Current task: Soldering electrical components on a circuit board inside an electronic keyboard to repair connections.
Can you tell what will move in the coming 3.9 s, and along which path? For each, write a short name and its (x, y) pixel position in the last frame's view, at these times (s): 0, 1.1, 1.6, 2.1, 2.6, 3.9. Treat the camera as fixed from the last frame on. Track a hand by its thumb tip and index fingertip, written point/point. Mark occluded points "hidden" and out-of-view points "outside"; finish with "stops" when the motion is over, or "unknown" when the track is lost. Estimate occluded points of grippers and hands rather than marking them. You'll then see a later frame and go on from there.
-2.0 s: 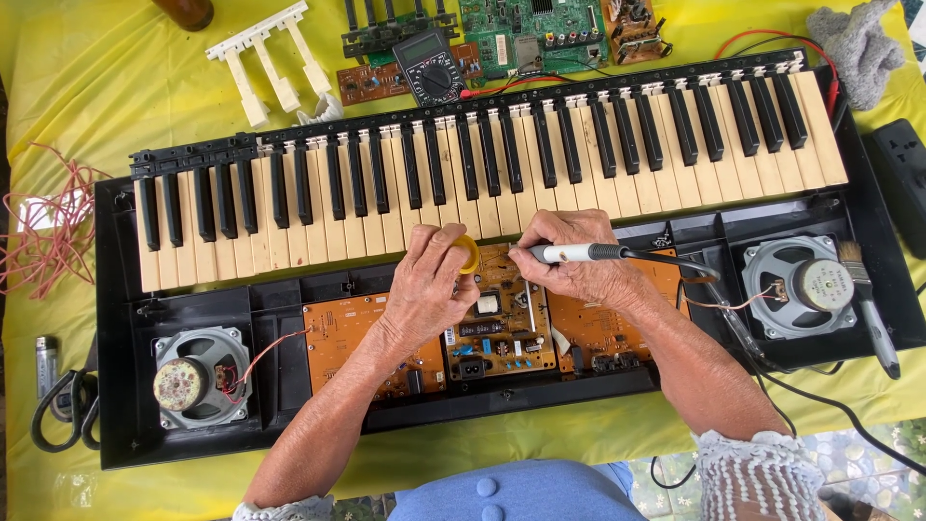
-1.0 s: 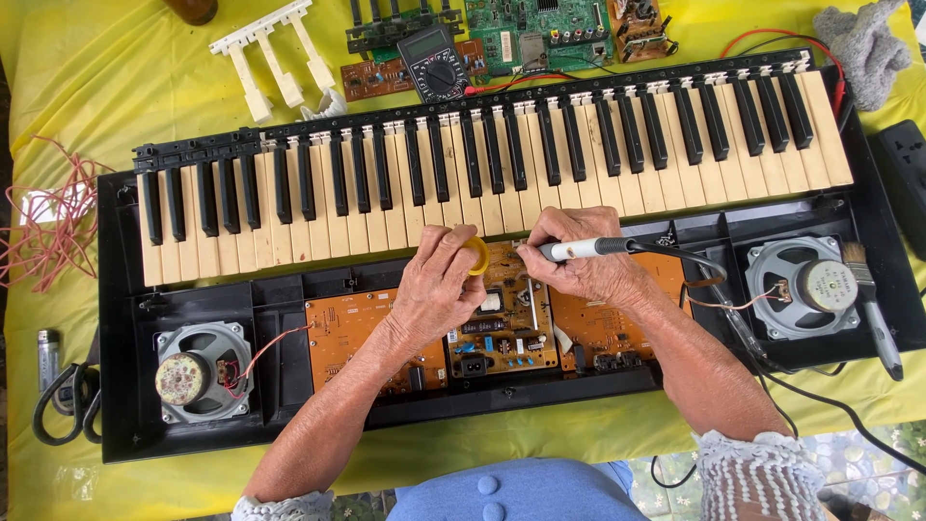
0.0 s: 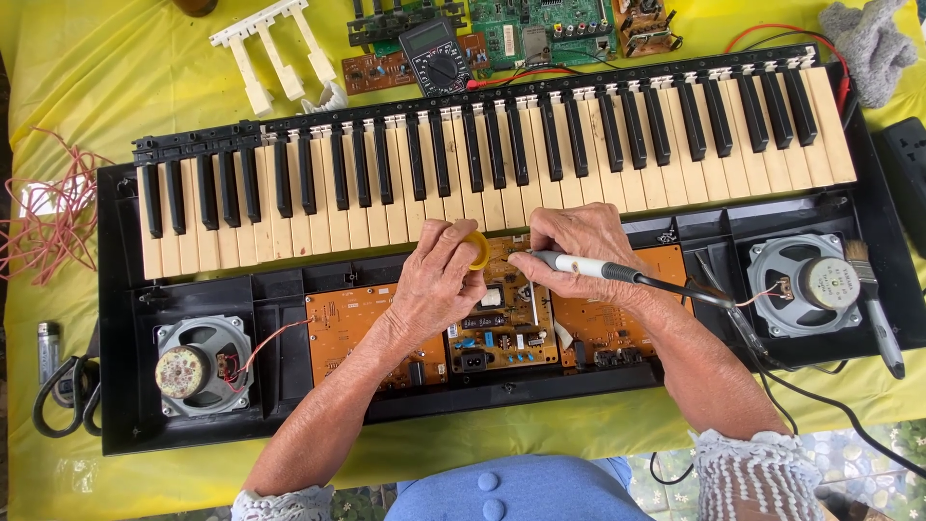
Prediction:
white and gray soldering iron: (576, 265) (589, 248) (591, 247) (591, 250) (589, 254) (649, 215)
yellow solder wire spool: (475, 250) (475, 250) (483, 254) (483, 254) (483, 255) (449, 231)
left hand: (468, 266)/(474, 254) (472, 262)/(476, 255) (479, 265)/(482, 258) (476, 264)/(481, 258) (480, 263)/(483, 258) (461, 249)/(448, 240)
right hand: (515, 251)/(543, 251) (530, 234)/(552, 242) (534, 232)/(559, 244) (533, 236)/(560, 247) (533, 238)/(559, 247) (579, 198)/(576, 205)

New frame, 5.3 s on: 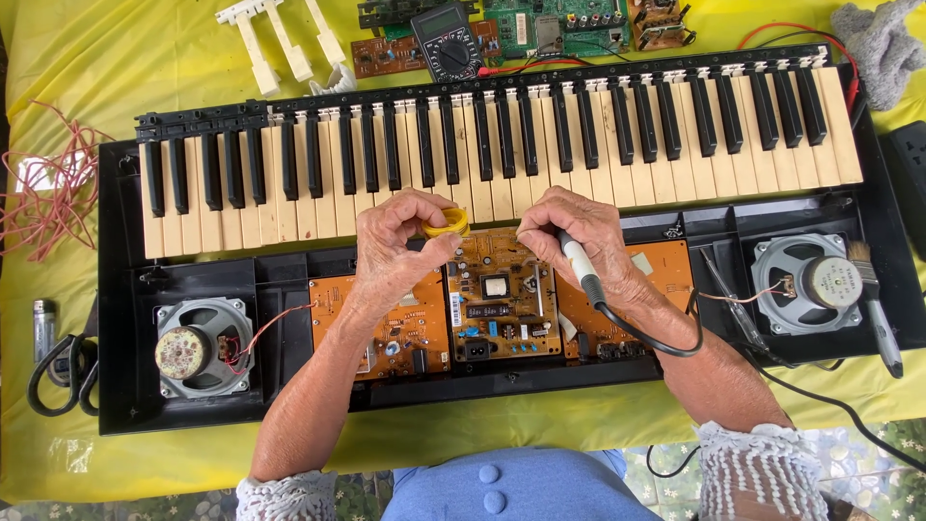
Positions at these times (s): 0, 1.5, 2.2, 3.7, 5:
white and gray soldering iron: (577, 259) (651, 190) (617, 212) (578, 211) (543, 244)
yellow solder wire spool: (447, 221) (449, 216) (468, 225) (414, 238) (426, 232)
left hand: (461, 238)/(446, 231) (458, 228)/(444, 223) (483, 243)/(468, 235) (412, 256)/(409, 248) (421, 249)/(428, 237)
right hand: (517, 227)/(519, 236) (575, 187)/(572, 195) (535, 216)/(538, 210) (527, 221)/(522, 210) (501, 245)/(503, 228)

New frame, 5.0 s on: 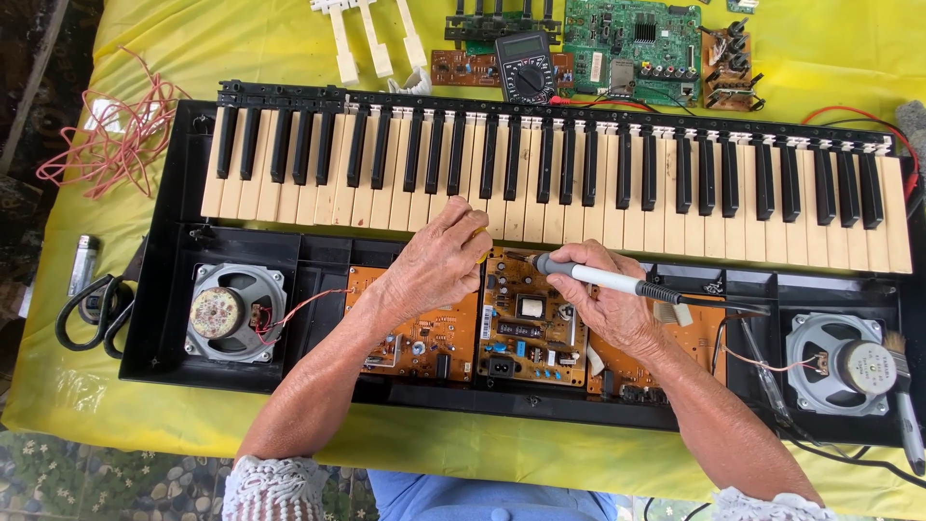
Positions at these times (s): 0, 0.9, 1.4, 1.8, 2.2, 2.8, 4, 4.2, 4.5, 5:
white and gray soldering iron: (593, 276) (581, 291) (578, 296) (577, 294) (578, 289) (582, 286) (583, 305) stops
yellow solder wire spool: (476, 243) (470, 251) (473, 271) (473, 273) (474, 280) (472, 286) (478, 292) (479, 292) (463, 284) (480, 292)
left hand: (467, 259)/(477, 249) (463, 262)/(468, 251) (471, 285)/(461, 275) (473, 297)/(468, 297) (476, 302)/(471, 302) (477, 301)/(468, 297) (486, 309)/(476, 308) (485, 309)/(476, 308) (468, 298)/(460, 297) (485, 310)/(481, 308)
right hand: (551, 270)/(556, 253) (537, 283)/(541, 266) (536, 288)/(538, 270) (536, 282)/(538, 266) (537, 277)/(540, 262) (540, 274)/(543, 260) (535, 275)/(549, 285) stops

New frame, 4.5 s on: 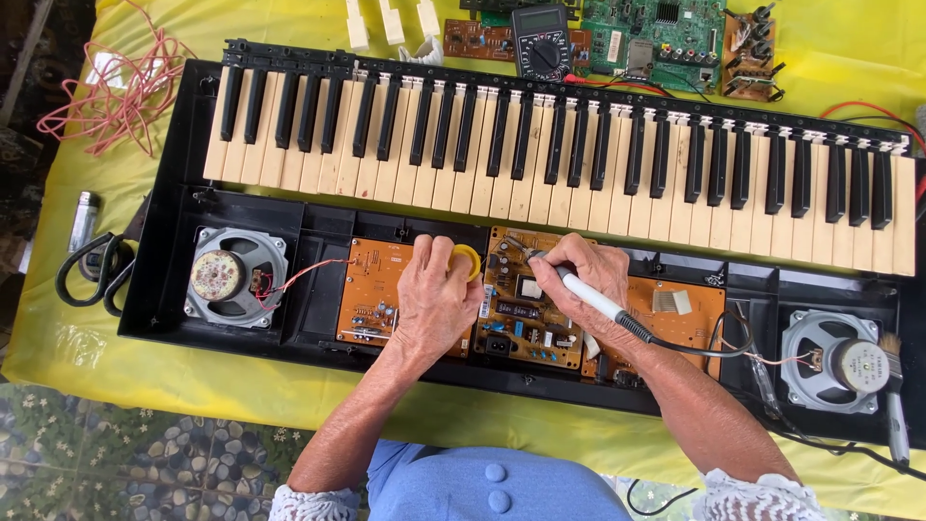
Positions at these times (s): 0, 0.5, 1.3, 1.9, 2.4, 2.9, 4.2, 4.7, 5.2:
white and gray soldering iron: (583, 289) (586, 285) (615, 296) (596, 318) (583, 343) (645, 271) (569, 305) (571, 305) (582, 307)
yellow solder wire spool: (464, 262) (481, 272) (469, 294) (481, 313) (449, 313) (438, 307) (442, 291) stops
left hand: (468, 277)/(460, 275) (485, 290)/(480, 287) (488, 312)/(470, 314) (496, 331)/(475, 328) (466, 334)/(445, 328) (448, 320)/(437, 323) (444, 306)/(443, 299) stops
right hand: (537, 257)/(551, 266) (540, 252)/(552, 261) (573, 267)/(577, 255) (555, 268)/(561, 257) (553, 285)/(552, 269) (575, 254)/(580, 232) (513, 302)/(511, 285) (513, 301)/(512, 284) (522, 301)/(520, 286)

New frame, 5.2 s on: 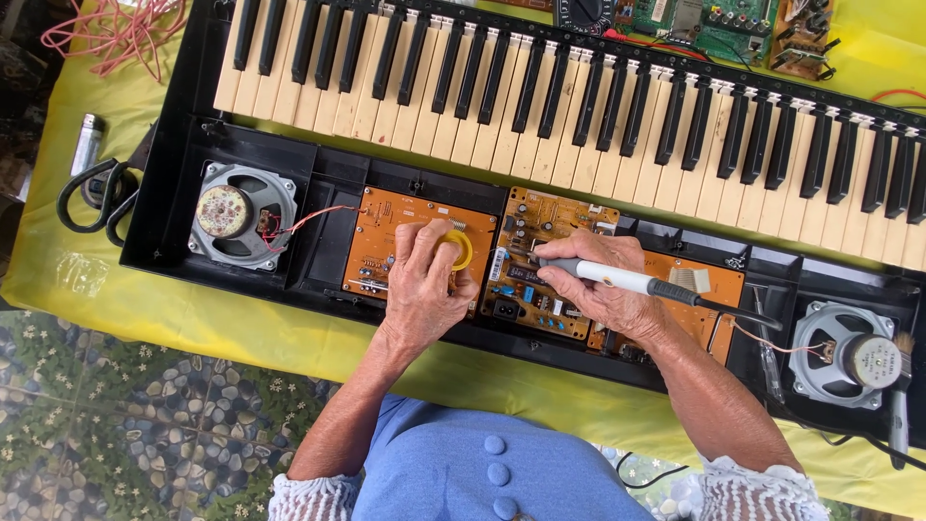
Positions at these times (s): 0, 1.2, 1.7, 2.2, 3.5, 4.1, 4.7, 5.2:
yellow solder wire spool: (454, 250) (461, 250) (463, 253) (465, 259) (465, 269) stops
left hand: (452, 266)/(456, 254) (458, 266)/(463, 255) (460, 271)/(466, 258) (462, 273)/(467, 260) (467, 282)/(461, 261) (461, 288)/(457, 265) stops

